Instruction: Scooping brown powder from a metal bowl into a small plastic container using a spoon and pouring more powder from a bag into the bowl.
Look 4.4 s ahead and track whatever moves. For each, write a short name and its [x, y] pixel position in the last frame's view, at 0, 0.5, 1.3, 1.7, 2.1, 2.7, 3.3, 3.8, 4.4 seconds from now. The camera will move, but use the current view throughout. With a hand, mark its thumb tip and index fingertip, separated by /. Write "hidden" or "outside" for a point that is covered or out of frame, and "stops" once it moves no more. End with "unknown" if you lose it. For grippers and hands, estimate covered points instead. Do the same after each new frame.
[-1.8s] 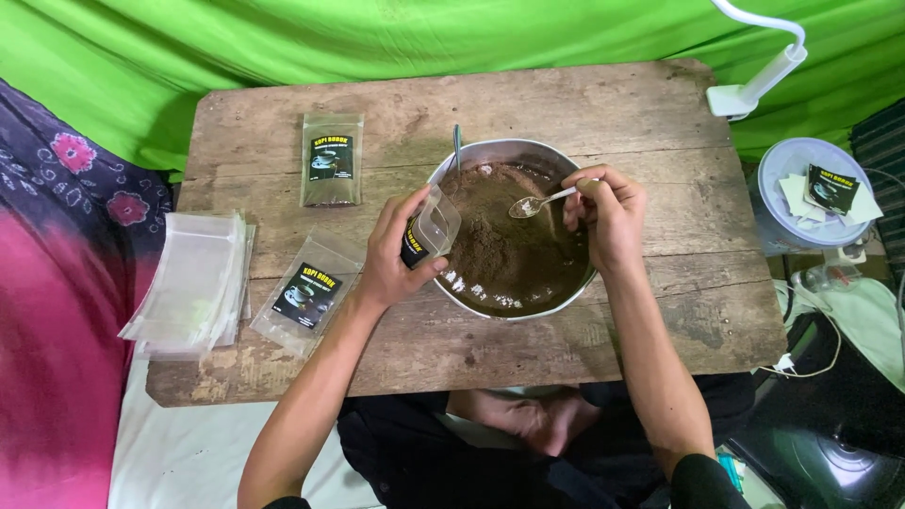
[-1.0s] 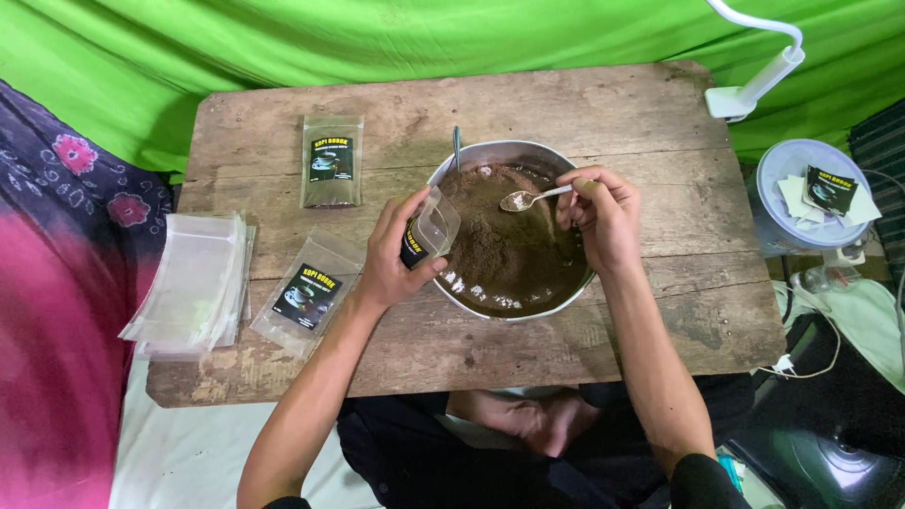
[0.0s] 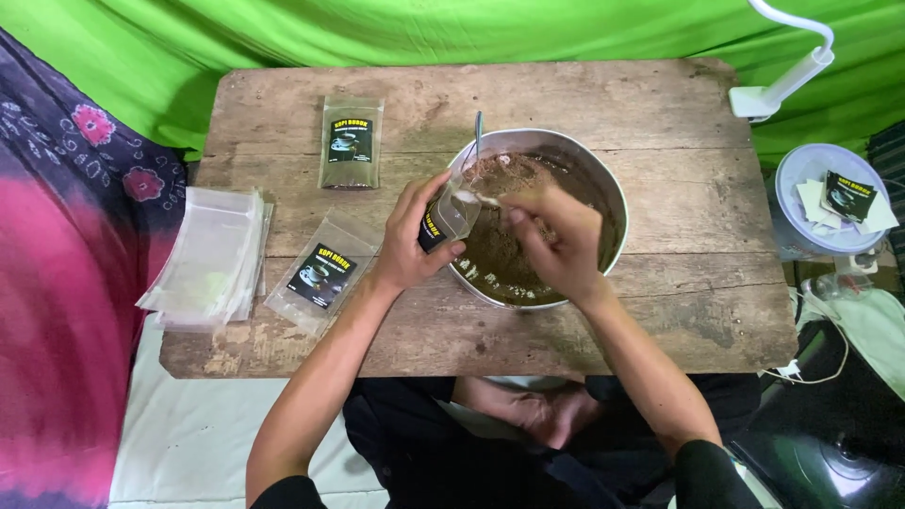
small metal spoon: [486, 201] [554, 175] [559, 183] [558, 182] [558, 182] [555, 181] [518, 193] [545, 165] [549, 192]
right hand: [514, 207]/[499, 204] [580, 167]/[566, 164] [594, 172]/[580, 169] [598, 171]/[585, 167] [600, 172]/[587, 166] [601, 170]/[587, 166] [567, 184]/[552, 177] [590, 170]/[578, 158] [561, 189]/[551, 186]

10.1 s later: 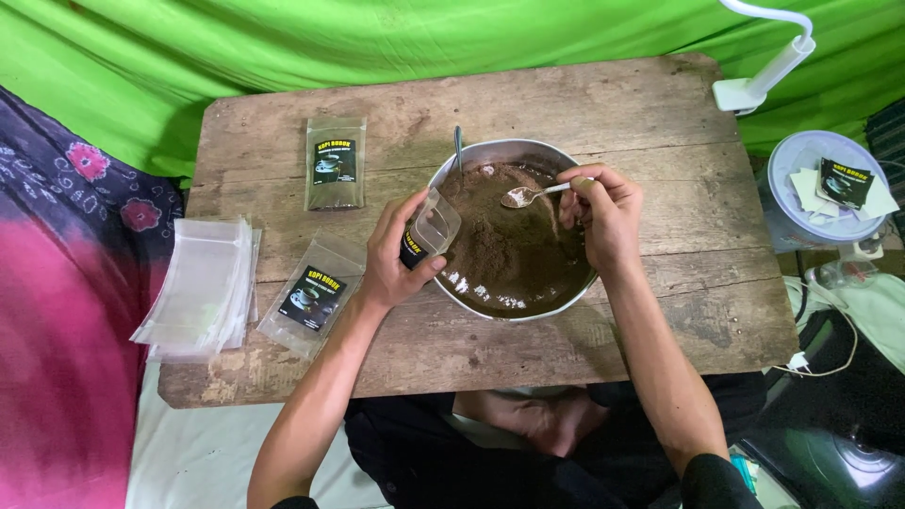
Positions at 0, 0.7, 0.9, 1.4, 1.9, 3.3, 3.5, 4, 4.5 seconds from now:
small metal spoon: [537, 192] [537, 192] [538, 191] [539, 192] [540, 192] [471, 203] [523, 179] [527, 206] [535, 198]
right hand: [577, 181]/[565, 175] [577, 180]/[565, 176] [577, 181]/[564, 175] [579, 181]/[567, 176] [580, 181]/[567, 176] [506, 206]/[492, 204] [561, 178]/[546, 173] [536, 203]/[528, 200] [551, 191]/[538, 188]

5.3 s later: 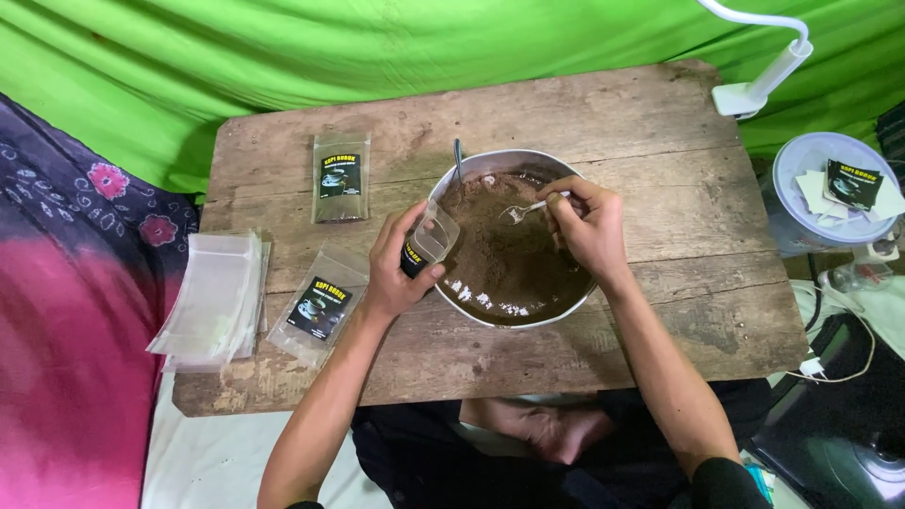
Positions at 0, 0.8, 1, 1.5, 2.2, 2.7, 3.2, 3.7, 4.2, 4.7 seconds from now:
small metal spoon: [536, 206] [534, 204] [534, 203] [533, 205] [458, 223] [525, 191] [528, 199] [532, 198] [530, 192] [517, 195]
right hand: [554, 197]/[540, 198] [556, 192]/[545, 192] [558, 192]/[546, 191] [559, 194]/[547, 192] [484, 230]/[471, 223] [552, 190]/[537, 180] [548, 198]/[532, 191] [558, 195]/[545, 189] [559, 190]/[549, 182] [548, 194]/[539, 182]

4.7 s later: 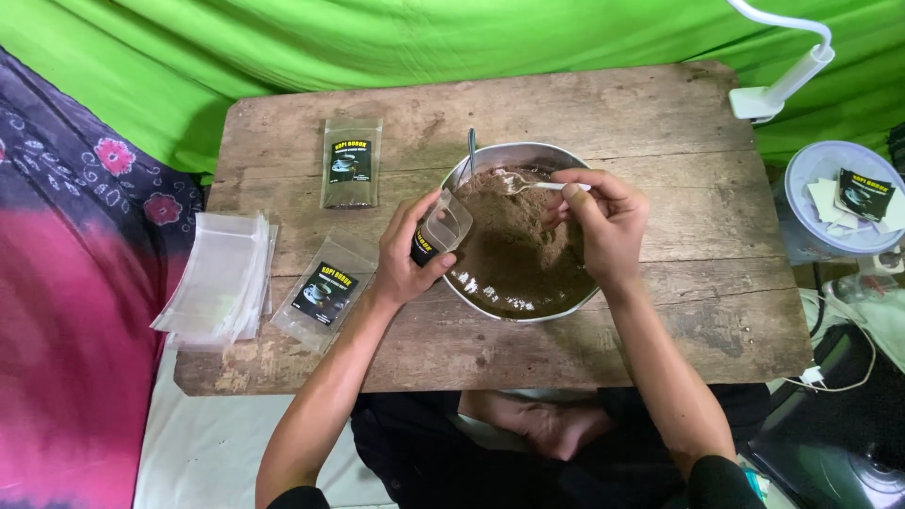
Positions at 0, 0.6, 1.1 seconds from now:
small metal spoon: [534, 185] [533, 192] [559, 176]
right hand: [566, 186]/[558, 174] [564, 196]/[553, 186] [588, 180]/[576, 170]

